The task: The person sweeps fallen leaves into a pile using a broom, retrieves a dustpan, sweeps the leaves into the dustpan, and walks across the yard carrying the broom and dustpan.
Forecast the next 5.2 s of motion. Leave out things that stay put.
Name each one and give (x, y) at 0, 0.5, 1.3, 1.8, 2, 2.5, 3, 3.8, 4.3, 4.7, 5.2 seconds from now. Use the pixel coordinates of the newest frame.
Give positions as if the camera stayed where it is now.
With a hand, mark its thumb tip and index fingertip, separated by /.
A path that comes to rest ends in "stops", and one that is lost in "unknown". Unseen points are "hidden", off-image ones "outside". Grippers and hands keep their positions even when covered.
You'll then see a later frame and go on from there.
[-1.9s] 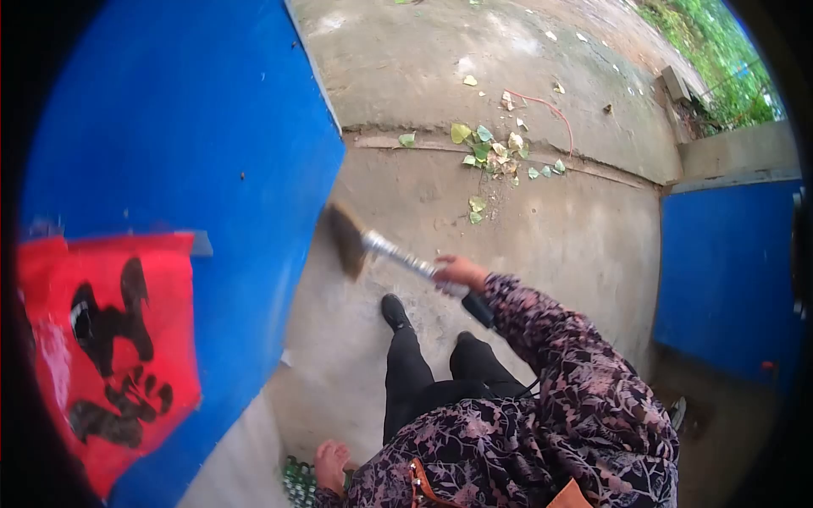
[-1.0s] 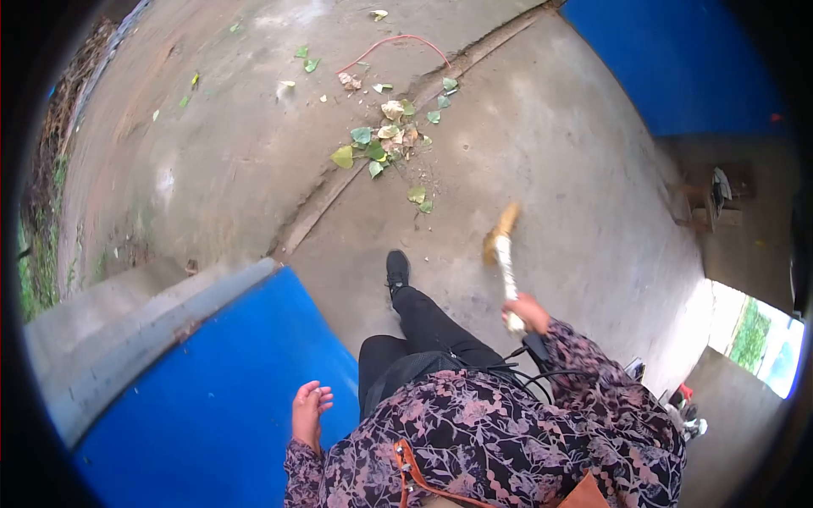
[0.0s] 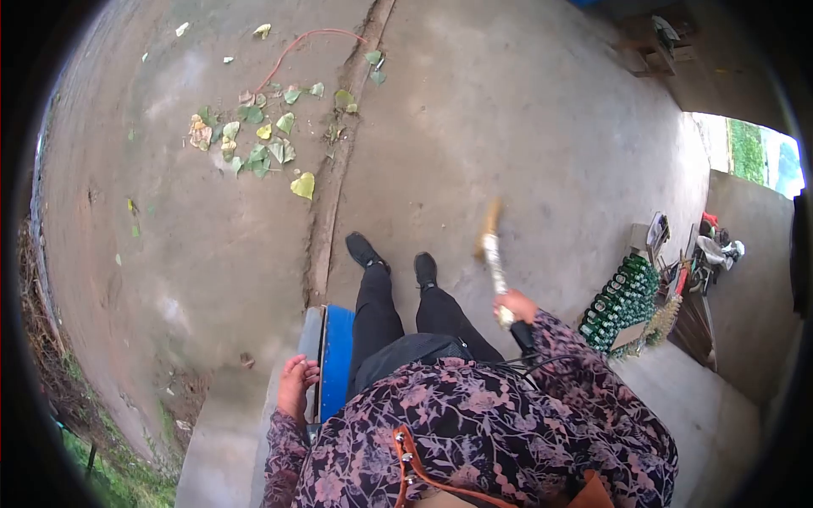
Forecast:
straw broom with white handle: (492, 251) (312, 149) (310, 92) (386, 34) (383, 22) (358, 20) outside (379, 127) (221, 129) (228, 170) (158, 65)
thin red plastic strap: (311, 33) (311, 33) (311, 33) (302, 25) (305, 21) (294, 37) stops
pile of green and yellow leaves: (252, 137) (219, 134) (204, 111) (226, 128) stops
left hand: (303, 360)/(304, 354) (267, 352)/(269, 344) (266, 339)/(269, 332) (322, 315)/(323, 311) (353, 262)/(351, 259) (380, 291)/(379, 290) (418, 313)/(415, 309) (456, 378)/(452, 371) (411, 365)/(409, 358) (390, 306)/(387, 300) (280, 233)/(281, 225)
right hand: (493, 301)/(496, 300) (413, 263)/(405, 224) (437, 201)/(423, 159) (452, 98)/(441, 88) (511, 83)/(488, 63) (471, 51)/(446, 48) (438, 33)/(433, 25) (452, 153)/(445, 149) (340, 140)/(328, 135) (279, 136)/(281, 139) (209, 31)/(202, 42)

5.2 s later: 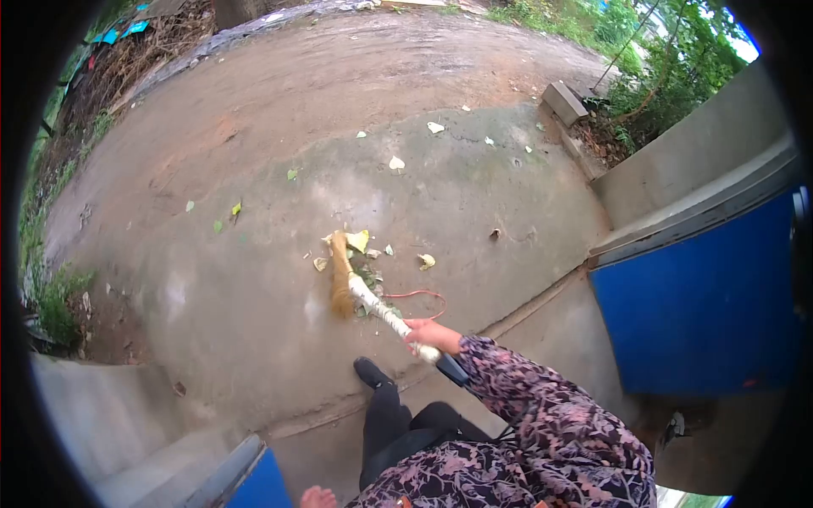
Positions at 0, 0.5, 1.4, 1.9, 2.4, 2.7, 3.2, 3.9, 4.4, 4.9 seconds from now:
straw broom with white handle: (361, 291) (360, 260) (447, 235) (435, 225) (341, 269) (390, 293) (434, 220) (472, 218) (389, 302) (316, 280)
thin red plastic strap: (441, 300) (441, 300) (432, 293) (422, 283) (351, 389) (389, 425) (394, 372) (421, 370) (339, 413) (328, 441)
pile of green and yellow leaves: (360, 267) (360, 267) (360, 267) (360, 267) (360, 267) (360, 267) (392, 202) (385, 197) stops
left hand: (333, 499)/(334, 492) (275, 319)/(273, 316) (410, 291)/(409, 283) (408, 282)/(406, 283) (363, 422)/(365, 423) (430, 463)/(432, 462) (430, 437)/(430, 437) (444, 430)/(443, 431) (353, 469)/(356, 467) (340, 490)/(344, 489)
right hand: (406, 338)/(395, 325) (413, 297)/(407, 293) (495, 276)/(492, 281) (493, 280)/(489, 277) (459, 309)/(457, 306) (457, 300)/(450, 297) (517, 255)/(499, 239) (543, 244)/(527, 234) (471, 291)/(457, 279) (412, 296)/(404, 291)

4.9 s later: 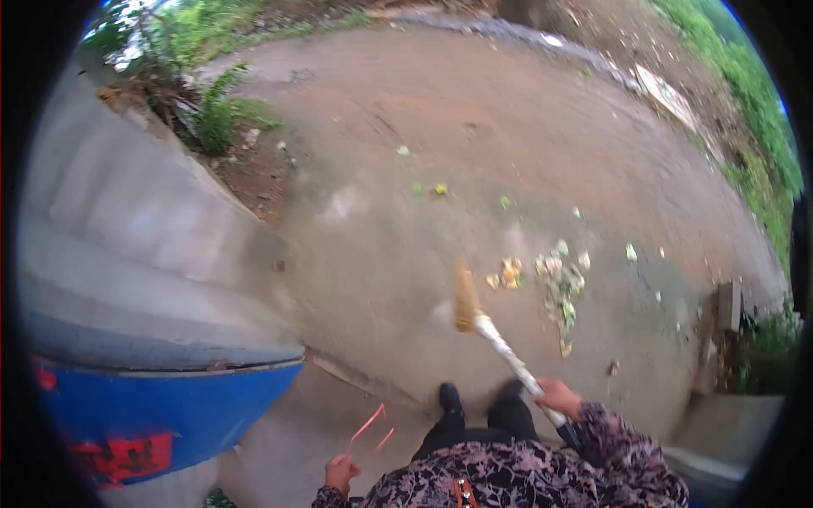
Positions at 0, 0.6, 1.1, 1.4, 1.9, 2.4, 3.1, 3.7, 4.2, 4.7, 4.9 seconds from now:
straw broom with white handle: (488, 330) (511, 294) (434, 259) (439, 232) (390, 166) (475, 187) (488, 239) (605, 367) (600, 373) (651, 361) (653, 402)
thin red plastic strap: (373, 418) (386, 398) (397, 338) (344, 300) (339, 300) (337, 296) (377, 289) (481, 281) (519, 249) (590, 249) (600, 268)
left hand: (350, 454)/(353, 456) (365, 448)/(365, 449) (355, 383)/(356, 386) (302, 340)/(305, 343) (296, 321)/(299, 326) (298, 312)/(299, 315) (323, 296)/(322, 300) (447, 267)/(444, 268) (503, 228)/(500, 231) (581, 224)/(578, 226) (590, 233)/(588, 235)
right hand: (535, 396)/(532, 387) (544, 335)/(543, 331) (484, 299)/(479, 294) (477, 272)/(476, 270) (413, 199)/(412, 201) (476, 217)/(476, 219) (493, 286)/(497, 283) (554, 436)/(555, 434) (570, 379)/(567, 381) (617, 404)/(619, 406) (627, 404)/(628, 407)

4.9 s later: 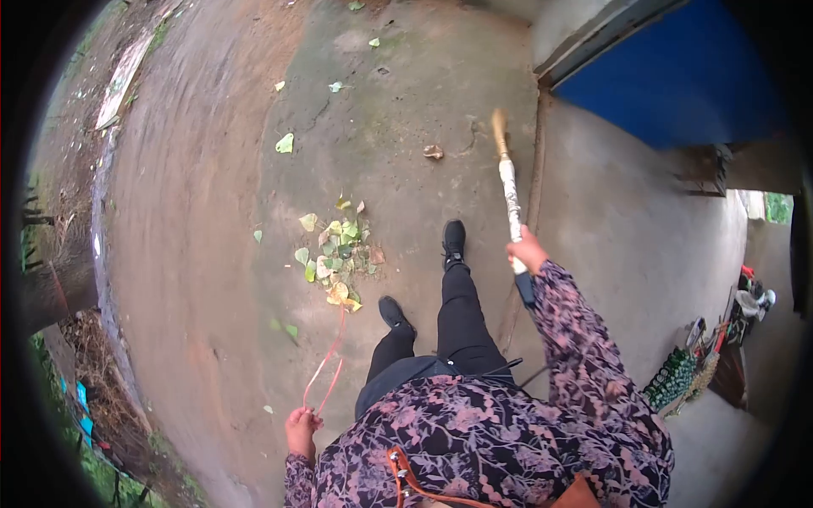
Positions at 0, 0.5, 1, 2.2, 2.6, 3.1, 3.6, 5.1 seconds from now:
straw broom with white handle: (508, 177) (419, 139) (464, 74) (347, 9) outside (299, 49) (280, 53) outside
thin red plastic strap: (332, 352) (378, 267) (364, 245) (369, 57) (373, 82) (345, 113) (383, 191) (353, 61)
left hand: (308, 409)/(311, 408) (351, 326)/(356, 326) (346, 289)/(348, 292) (354, 72)/(358, 77) (393, 101)/(397, 105) (350, 145)/(354, 147) (422, 217)/(430, 221) (358, 78)/(363, 81)
right hand: (508, 248)/(512, 230) (514, 198)/(497, 175) (480, 120)/(485, 110) outside outside (386, 3)/(371, 11) (315, 57)/(314, 56) outside

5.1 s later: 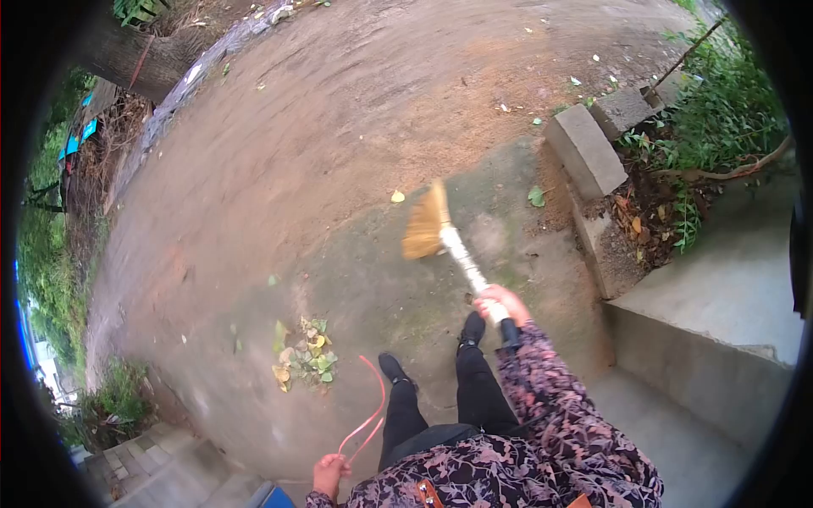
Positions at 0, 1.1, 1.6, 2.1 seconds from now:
straw broom with white handle: (452, 241) (625, 288) (576, 368) (559, 310)
thin red plastic strap: (381, 400) (411, 368) (398, 367) (352, 442)
left hand: (341, 456)/(343, 456) (348, 424)/(350, 422) (345, 427)/(348, 424) (359, 488)/(355, 479)
right hand: (484, 290)/(481, 286) (605, 342)/(606, 333) (594, 407)/(593, 405) (578, 373)/(578, 365)

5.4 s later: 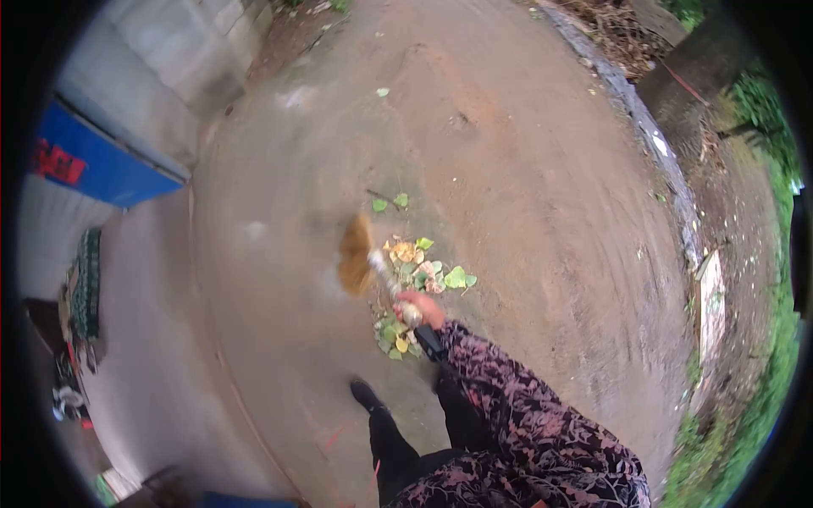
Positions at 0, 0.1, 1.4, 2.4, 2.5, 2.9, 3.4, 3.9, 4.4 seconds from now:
straw broom with white handle: hidden (383, 257) (350, 239) (440, 321) (460, 354) (390, 237) (381, 185) (334, 183) (389, 150)
thin red plastic strap: hidden (345, 452) (310, 416) (248, 373) (248, 360) (214, 256) (209, 198) (206, 153) (251, 114)
pile of green and yellow leaves: (417, 277) (417, 277) (367, 187) (371, 173) (371, 173) (376, 150) (362, 124) (371, 139) (371, 139)

